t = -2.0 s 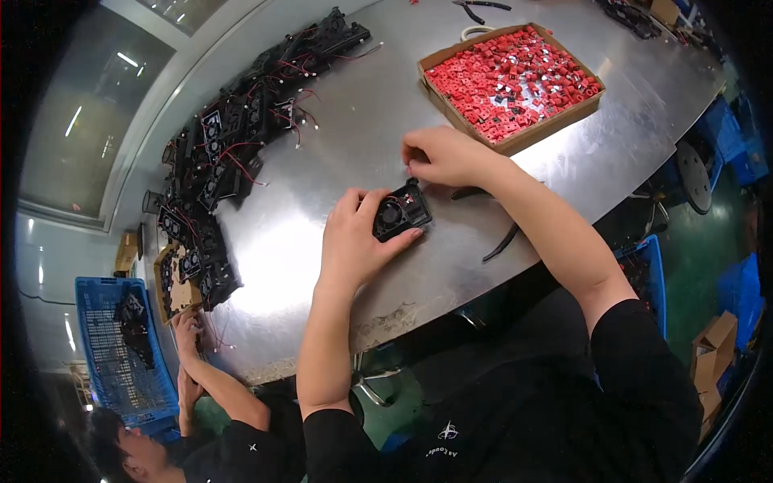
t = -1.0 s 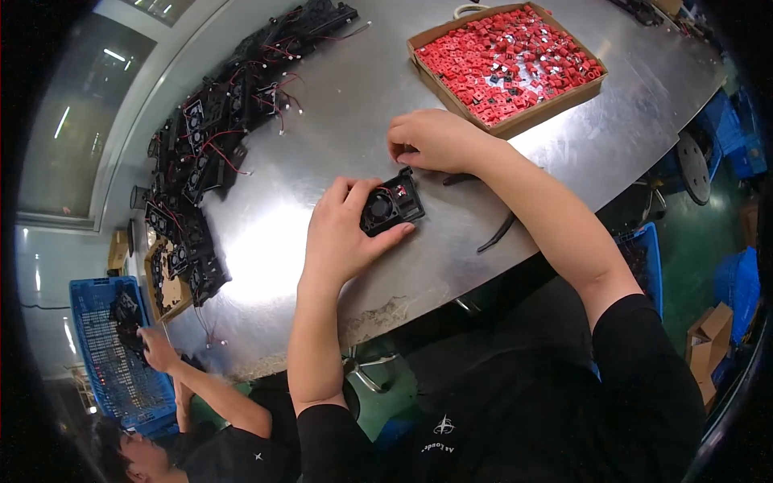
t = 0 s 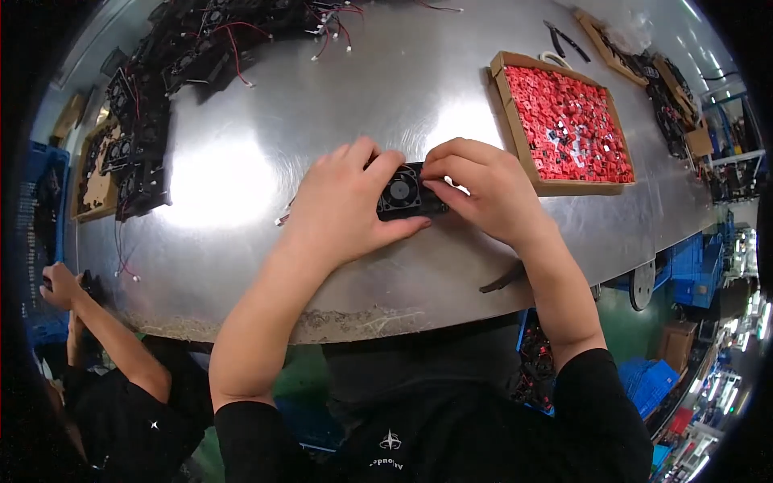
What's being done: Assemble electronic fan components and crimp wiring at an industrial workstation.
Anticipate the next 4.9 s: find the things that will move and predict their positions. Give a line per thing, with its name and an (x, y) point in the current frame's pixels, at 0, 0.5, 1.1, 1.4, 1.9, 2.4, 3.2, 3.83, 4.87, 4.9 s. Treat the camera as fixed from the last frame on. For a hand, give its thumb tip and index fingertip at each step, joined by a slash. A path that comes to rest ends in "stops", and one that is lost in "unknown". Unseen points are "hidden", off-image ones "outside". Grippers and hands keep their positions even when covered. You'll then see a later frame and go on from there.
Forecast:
black fan assembly with red wires: (397, 192) (399, 192) (399, 187) (406, 184) (408, 184) (431, 222) stops
black-handled cutting pliers: (512, 269) (512, 269) (512, 269) (512, 269) (511, 280) (527, 203) (469, 196) (513, 210) (509, 204) (510, 198)
left hand: (412, 220)/(396, 164) (414, 222)/(396, 164) (414, 215)/(394, 164) (414, 211)/(399, 159) (420, 214)/(399, 161) (442, 251)/(427, 197) stops
right hand: (437, 184)/(432, 174) (445, 186)/(438, 173) (454, 178)/(431, 163) (442, 184)/(430, 170) (481, 306)/(491, 242) (652, 218)/(554, 125) (562, 176)/(473, 121) (642, 237)/(539, 127) (623, 240)/(532, 151) (627, 229)/(534, 142)

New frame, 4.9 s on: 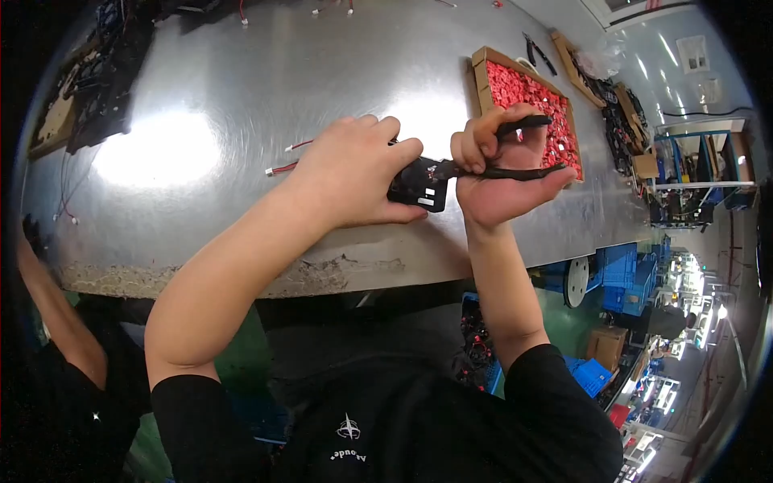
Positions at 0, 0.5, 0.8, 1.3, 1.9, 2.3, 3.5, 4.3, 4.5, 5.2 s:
black-handled cutting pliers: (495, 156) (498, 141) (497, 145) (489, 138) (505, 163) (517, 147) (507, 130) (507, 154) (509, 159) (506, 163)
left hand: (414, 207)/(402, 159) (413, 208)/(404, 157) (413, 198)/(399, 150) (410, 200)/(402, 146) (415, 212)/(395, 154) (408, 208)/(402, 142) (398, 204)/(404, 140) (412, 205)/(393, 150) stops
right hand: (594, 194)/(524, 111) (598, 166)/(514, 85) (587, 187)/(520, 86) (582, 162)/(491, 77) (599, 185)/(496, 140) (586, 138)/(508, 144) (567, 103)/(498, 147) (596, 204)/(508, 103) (599, 217)/(519, 106) (583, 246)/(495, 129)

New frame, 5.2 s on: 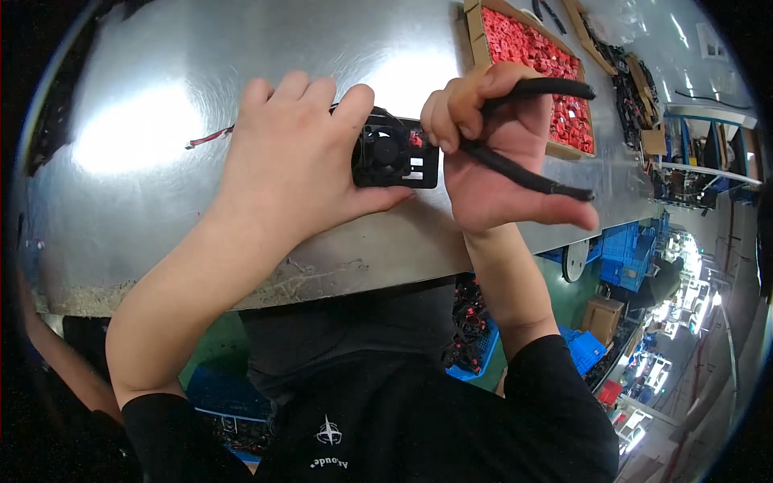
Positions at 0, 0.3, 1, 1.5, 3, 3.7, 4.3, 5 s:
black fan assembly with red wires: (382, 151) (374, 151) (370, 154) (373, 167) (371, 159) (377, 157) (377, 163) (380, 185)
black-handled cutting pliers: (504, 134) (481, 156) (506, 143) (511, 145) (529, 139) (504, 127) (502, 143) (501, 148)
left hand: (383, 183)/(352, 117) (378, 188)/(342, 121) (378, 191)/(346, 120) (368, 207)/(353, 125) (351, 198)/(366, 108) (365, 209)/(380, 116) (349, 194)/(373, 114) (364, 210)/(384, 131)
right hand: (602, 260)/(488, 85) (548, 304)/(453, 102) (624, 250)/(518, 77) (641, 258)/(475, 73) (659, 188)/(548, 125) (654, 195)/(475, 100) (635, 161)/(480, 152) (618, 133)/(459, 162)

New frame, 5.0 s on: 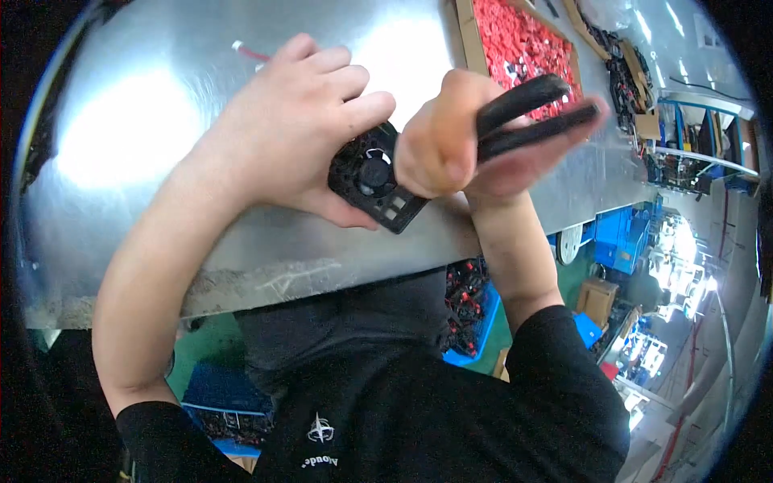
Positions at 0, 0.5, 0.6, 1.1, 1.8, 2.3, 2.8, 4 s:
black fan assembly with red wires: (371, 173) (367, 121) (369, 121) (366, 121) (334, 99) (294, 138) (285, 76) (350, 121)
black-handled cutting pliers: (501, 133) (509, 89) (511, 90) (493, 119) (509, 44) (460, 28) (480, 27) (495, 73)
left hand: (355, 199)/(374, 115) (362, 164)/(334, 87) (366, 162)/(337, 85) (365, 157)/(335, 88) (340, 144)/(309, 66) (270, 101)/(318, 77) (313, 121)/(238, 52) (354, 156)/(367, 79)
right hand: (624, 121)/(455, 148) (634, 168)/(530, 15) (636, 172)/(532, 16) (578, 263)/(467, 69) (604, 127)/(442, 0) (493, 47)/(421, 2) (531, 43)/outside (637, 154)/outside

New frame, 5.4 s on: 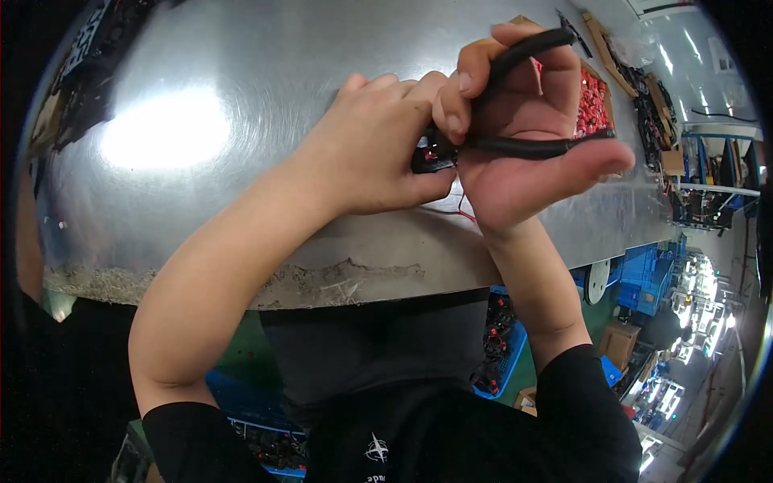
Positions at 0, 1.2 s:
black-handled cutting pliers: (502, 117) (522, 114)
left hand: (443, 172)/(437, 119) (440, 182)/(405, 131)
right hand: (667, 216)/(518, 24) (657, 123)/(499, 98)

